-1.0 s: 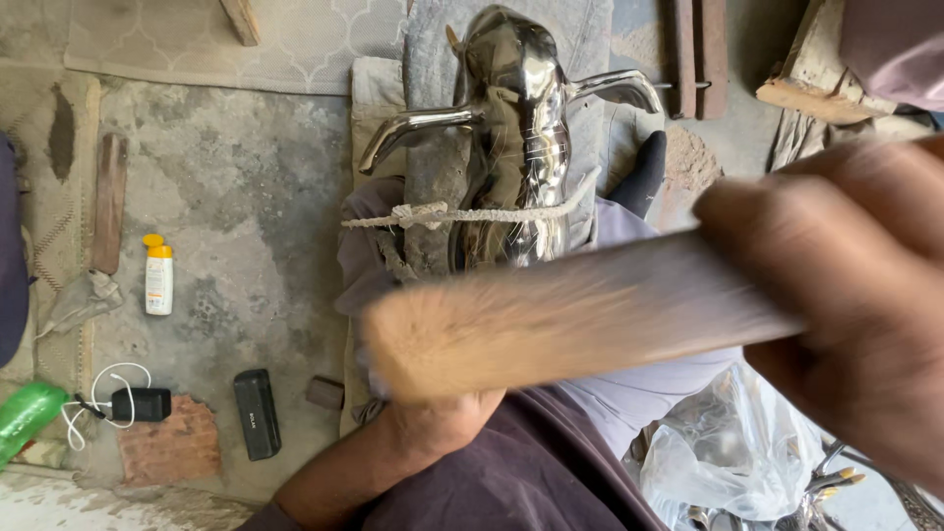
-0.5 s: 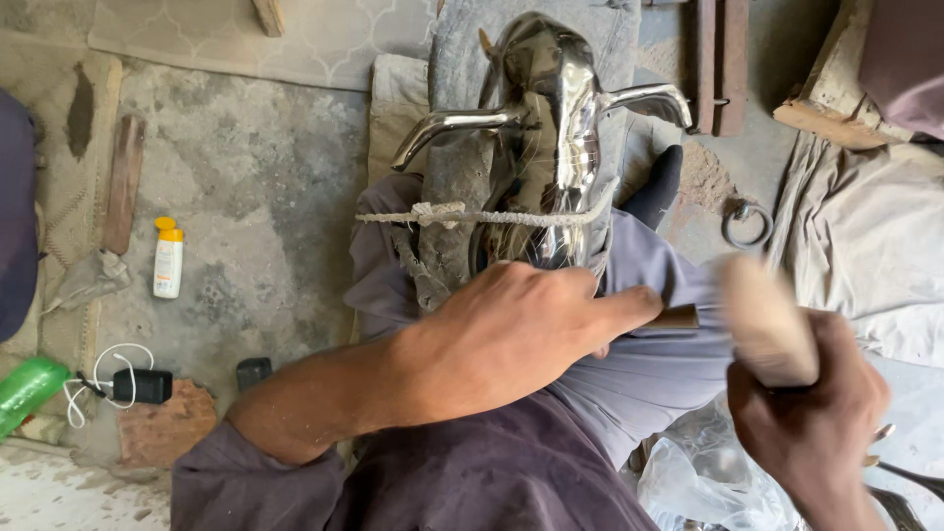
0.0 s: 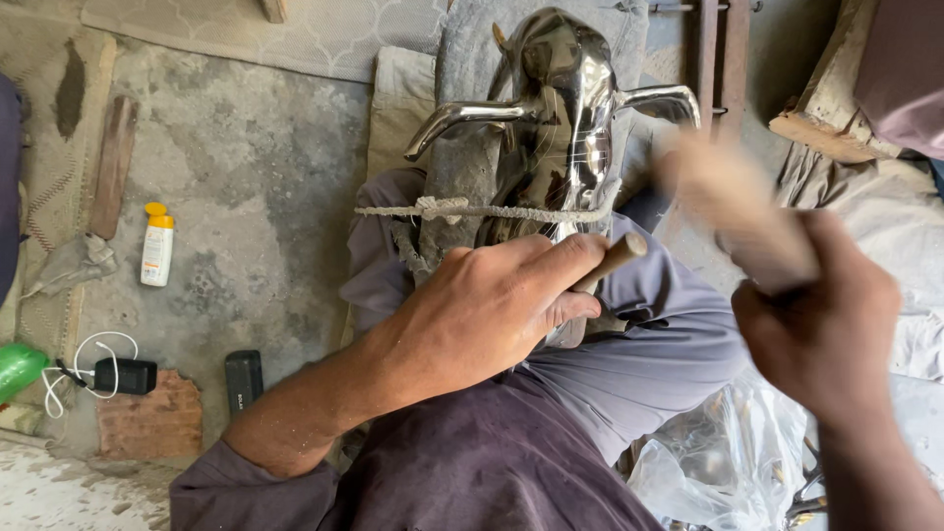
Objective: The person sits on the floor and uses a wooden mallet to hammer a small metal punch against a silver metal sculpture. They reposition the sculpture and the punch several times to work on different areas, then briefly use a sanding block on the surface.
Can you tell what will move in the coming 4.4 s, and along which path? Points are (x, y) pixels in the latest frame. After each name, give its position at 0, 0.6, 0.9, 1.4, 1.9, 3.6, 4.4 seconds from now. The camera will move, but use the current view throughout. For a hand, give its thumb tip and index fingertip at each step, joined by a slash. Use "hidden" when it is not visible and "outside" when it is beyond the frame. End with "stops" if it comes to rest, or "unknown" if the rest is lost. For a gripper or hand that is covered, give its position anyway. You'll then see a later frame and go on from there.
wooden mallet: (745, 218) (709, 276) (590, 379) (718, 322) (709, 363) (869, 57) (718, 247)
small metal punch: (605, 267) hidden hidden hidden (610, 375) (530, 207) (527, 255)
left hand: (596, 317)/(599, 261) (570, 333)/(563, 293) (519, 343)/(504, 323) (563, 339)/(590, 317) (580, 352)/(601, 341) (548, 254)/(545, 201) (533, 299)/(545, 240)
right hand: (753, 279)/(768, 238) (778, 294)/(765, 248) (719, 338)/(740, 257) (797, 325)/(826, 282) (737, 352)/(764, 338) (828, 217)/(825, 151) (830, 282)/(813, 209)

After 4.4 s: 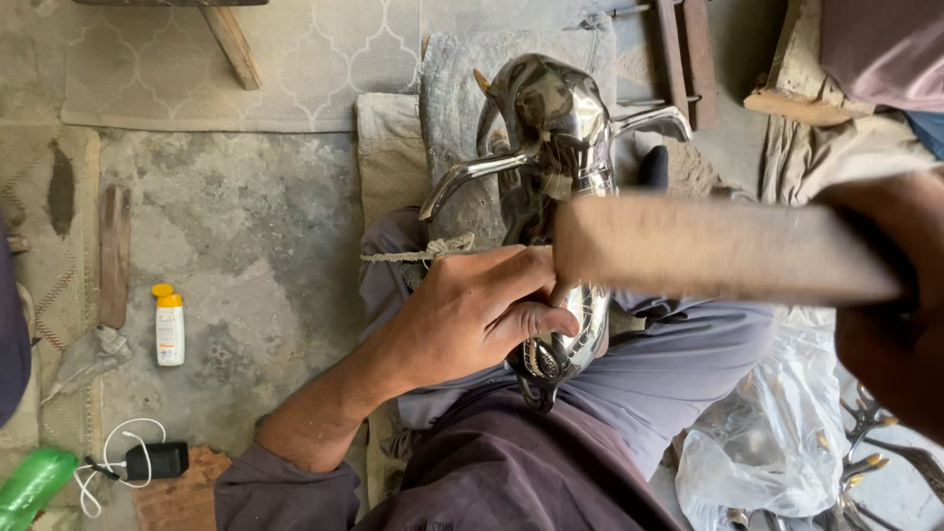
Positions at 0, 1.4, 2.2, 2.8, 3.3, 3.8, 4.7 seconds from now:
wooden mallet: (737, 251) (765, 361) (724, 229) (746, 219) (754, 239) (606, 191) (858, 50)
small metal punch: (561, 292) (652, 342) (549, 280) (559, 274) (526, 282) (498, 290) (547, 278)
left hand: (574, 334)/(575, 275) (617, 319)/(687, 320) (563, 322)/(562, 271) (577, 324)/(572, 271) (583, 336)/(593, 280) (540, 308)/(516, 306) (578, 316)/(557, 283)
right hand: (855, 270)/(824, 204) (777, 380)/(801, 345) (824, 281)/(826, 232) (846, 271)/(826, 211) (832, 239)/(808, 190) (750, 171)/(665, 114) (892, 175)/(831, 120)

